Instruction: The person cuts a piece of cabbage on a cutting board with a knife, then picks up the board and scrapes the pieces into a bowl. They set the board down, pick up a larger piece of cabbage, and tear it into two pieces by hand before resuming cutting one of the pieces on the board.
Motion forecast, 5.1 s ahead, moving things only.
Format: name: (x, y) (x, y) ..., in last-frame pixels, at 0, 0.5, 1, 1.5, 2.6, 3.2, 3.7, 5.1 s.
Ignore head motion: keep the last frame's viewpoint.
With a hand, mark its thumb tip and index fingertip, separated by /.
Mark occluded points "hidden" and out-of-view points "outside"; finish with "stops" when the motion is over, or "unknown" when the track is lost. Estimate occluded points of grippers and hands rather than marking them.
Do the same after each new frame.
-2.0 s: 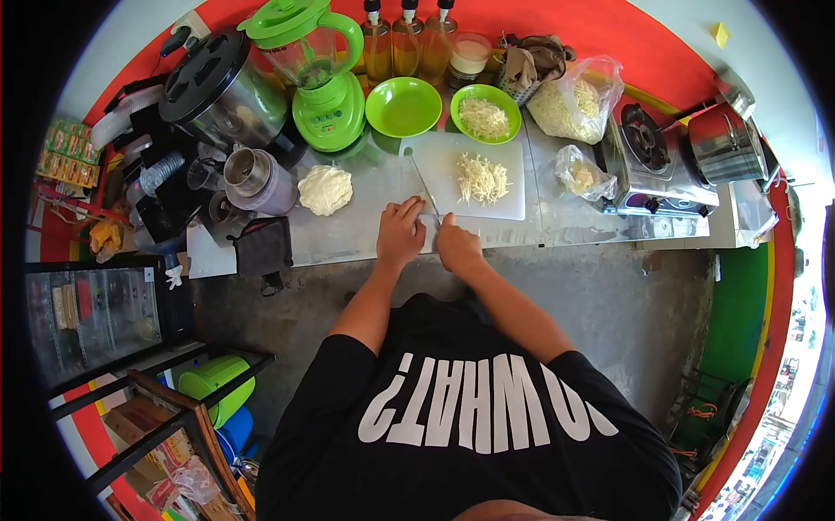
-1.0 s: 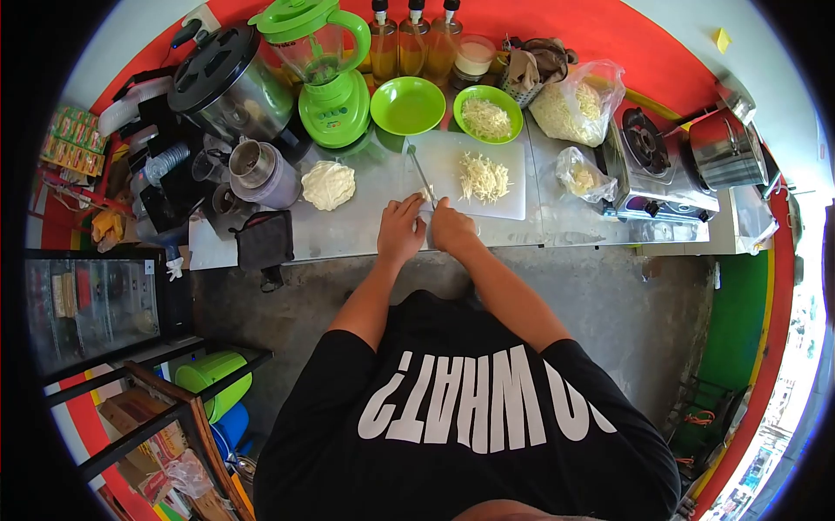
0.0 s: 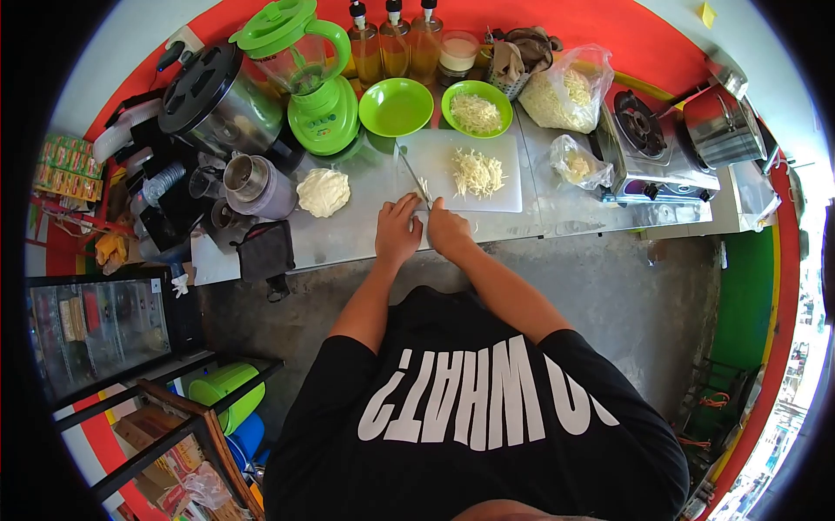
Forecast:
kitchen knife: (417, 182) (418, 183) (416, 183) (415, 183) (446, 174) (482, 185) (466, 190) (499, 186)
left hand: (415, 219)/(419, 200) (415, 219)/(414, 196) (416, 219)/(413, 195) (416, 219)/(414, 195) (414, 219)/(409, 195) (408, 213)/(389, 190) (406, 224)/(397, 200) (414, 190)/(398, 194)
right hand: (436, 230)/(441, 213) (437, 234)/(441, 211) (437, 232)/(441, 211) (436, 229)/(440, 210) (466, 224)/(469, 209) (508, 217)/(510, 206) (496, 223)/(498, 214) (526, 215)/(528, 206)

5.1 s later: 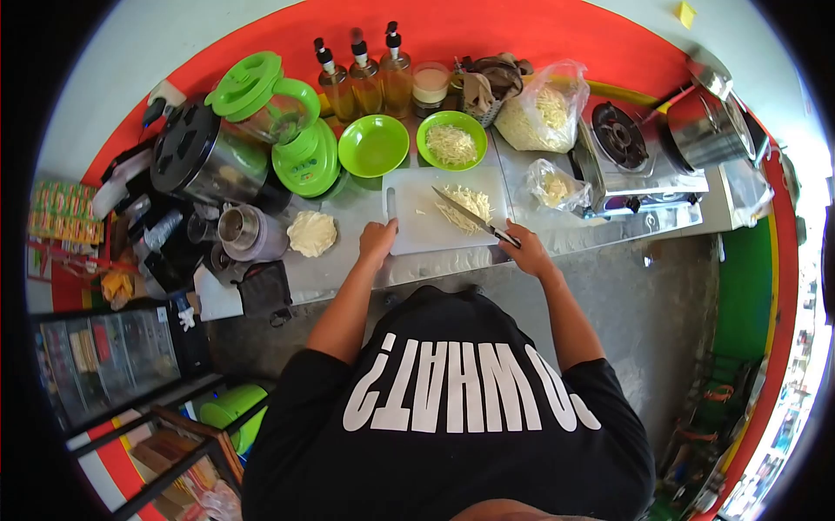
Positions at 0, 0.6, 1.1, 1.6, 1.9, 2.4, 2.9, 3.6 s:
kitchen knife: (476, 218) (477, 230) (466, 195) (469, 171) (468, 160) (468, 144) (471, 148) (472, 152)
white plastic cutting board: (445, 210) (427, 232) (402, 225) (407, 198) (412, 184) (412, 180) (422, 182) (422, 186)
pile of shredded cabbage: (466, 207) (453, 224) (425, 215) (417, 183) (422, 168) (426, 160) (431, 164) (431, 165)
left hand: (396, 226)/(382, 230) (391, 248)/(392, 253) (359, 250)/(357, 257) (378, 241)/(383, 242) (391, 224)/(394, 222) (404, 219)/(407, 215) (418, 219)/(422, 219) (413, 222)/(415, 217)
right hand: (503, 244)/(506, 234) (504, 258)/(506, 244) (508, 208)/(506, 198) (514, 187)/(511, 183) (510, 174)/(506, 170) (504, 162)/(506, 161) (501, 165)/(500, 165) (494, 164)/(494, 164)

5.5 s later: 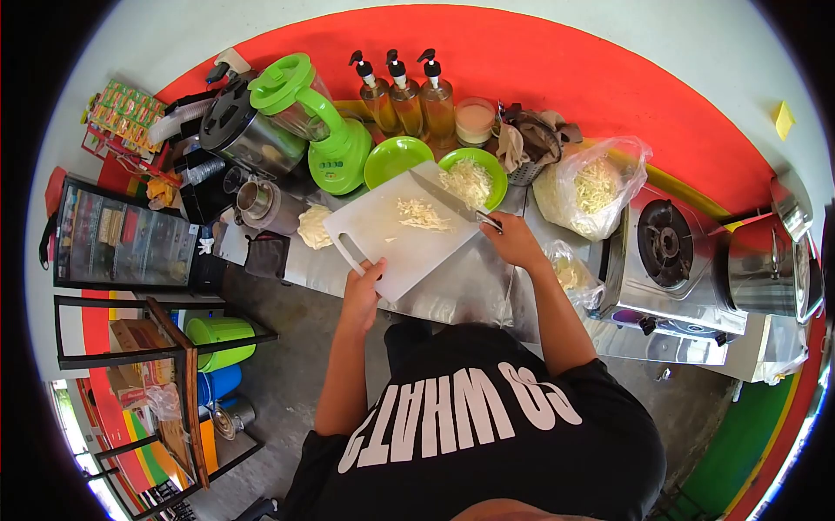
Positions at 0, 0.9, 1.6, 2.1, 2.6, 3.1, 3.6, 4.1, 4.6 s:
kitchen knife: (457, 203) (469, 203) (504, 207) (451, 222) (429, 236) (444, 227) (464, 217) (483, 213) (498, 208)
pile of shredded cabbage: hidden (423, 214) (417, 214) (413, 213) (418, 213) (428, 209) (433, 193) (422, 194) (425, 193)
right hand: (483, 227)/(487, 226) (500, 222)/(501, 218) (525, 230)/(526, 228) (485, 244)/(484, 237) (466, 260)/(465, 251) (475, 253)/(476, 248) (495, 244)/(495, 240) (506, 237)/(506, 236) (516, 235)/(516, 235)

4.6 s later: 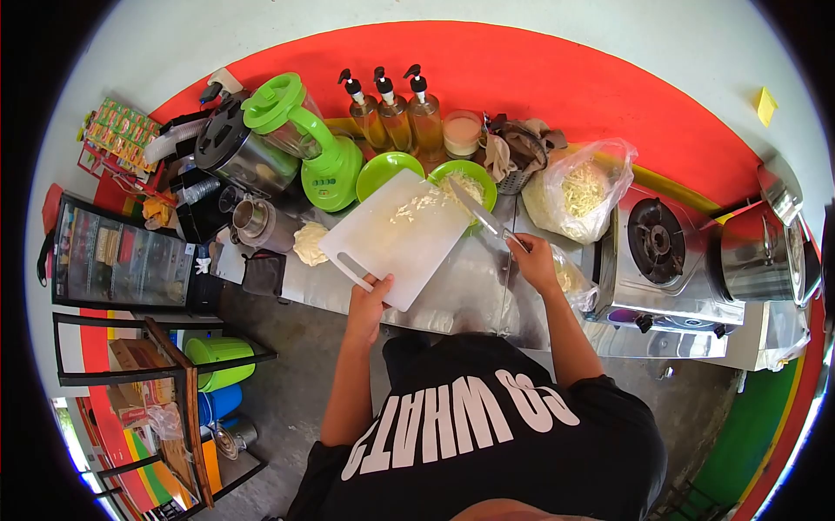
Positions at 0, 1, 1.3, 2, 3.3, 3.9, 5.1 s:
kitchen knife: (488, 218) (418, 231) (466, 220) (466, 218) (488, 218) (427, 236) (436, 212)
white plastic cutting board: (395, 237) (396, 236) (394, 234) (394, 234) (376, 244) (382, 241) (335, 237)
pile of shredded cabbage: (416, 206) (467, 200) stops
left hand: (389, 274)/(394, 270) (394, 270)/(398, 264) (393, 267)/(398, 261) (376, 268)/(385, 265) (352, 273)/(362, 276) (355, 270)/(364, 269) (308, 256)/(311, 261)
right hand: (507, 243)/(507, 243) (459, 249)/(457, 245) (484, 243)/(483, 240) (484, 239)/(482, 240) (510, 239)/(513, 239) (464, 264)/(463, 261) (452, 249)/(447, 253)

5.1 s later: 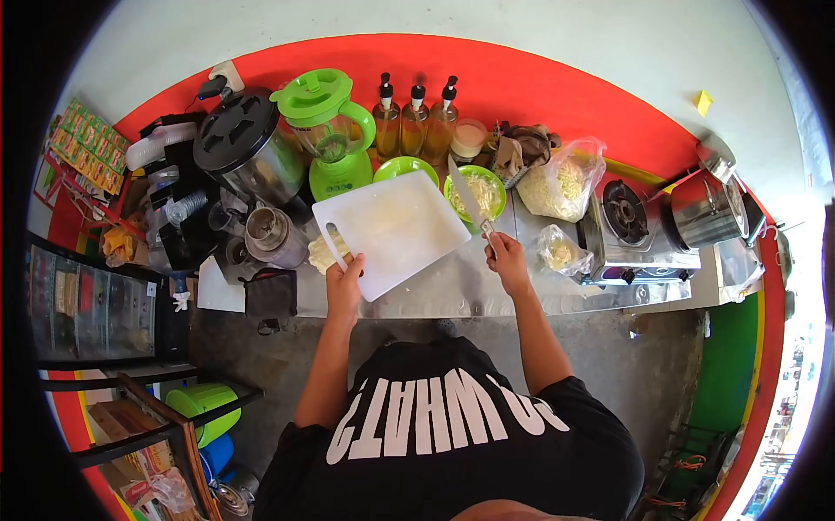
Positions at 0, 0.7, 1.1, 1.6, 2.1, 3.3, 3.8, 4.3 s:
kitchen knife: (471, 204) (476, 201) (499, 207) (523, 220) (515, 226) (477, 225) (464, 265) (468, 258)
white plastic cutting board: (391, 232) (422, 206) (423, 206) (418, 210) (413, 209) (418, 277) (423, 291) (425, 282)
left hand: (362, 256)/(365, 261) (402, 232)/(403, 229) (415, 234)/(414, 230) (417, 241)/(416, 237) (424, 242)/(429, 248) (373, 299)/(382, 302) (380, 298)/(373, 293) (397, 309)/(390, 276)
right hand: (491, 234)/(484, 239) (493, 220)/(483, 235) (512, 224)/(505, 239) (538, 236)/(533, 250) (528, 246)/(525, 246) (501, 255)/(491, 258) (484, 296)/(482, 299) (477, 289)/(484, 286)

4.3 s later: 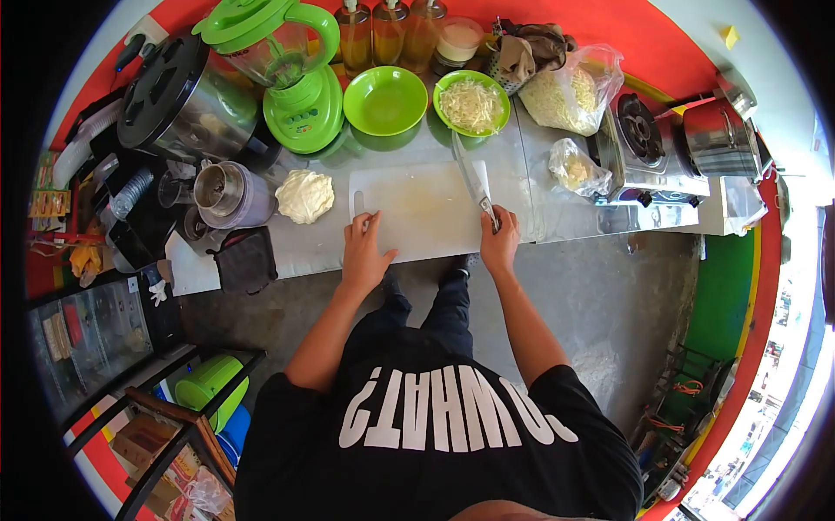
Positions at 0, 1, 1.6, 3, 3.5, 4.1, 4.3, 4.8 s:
kitchen knife: (475, 182) (480, 214) (480, 214) hidden hidden hidden hidden hidden
large cabbage chunk: (304, 195) (321, 192) (380, 186) (451, 195) (447, 182) (457, 175) (459, 182) (451, 185)
left hand: (393, 251)/(380, 213) (339, 217)/(309, 174) (386, 215)/(360, 139) (451, 234)/(459, 202) (442, 217)/(438, 205) (454, 229)/(446, 210) (446, 231)/(440, 221) (443, 240)/(455, 221)
right hand: (485, 216)/(492, 211) (371, 208)/(374, 185) (415, 174)/(379, 150) (486, 186)/(449, 155) (481, 164)/(438, 149) (477, 167)/(470, 142) (478, 169)/(469, 146) (470, 166)/(465, 152)

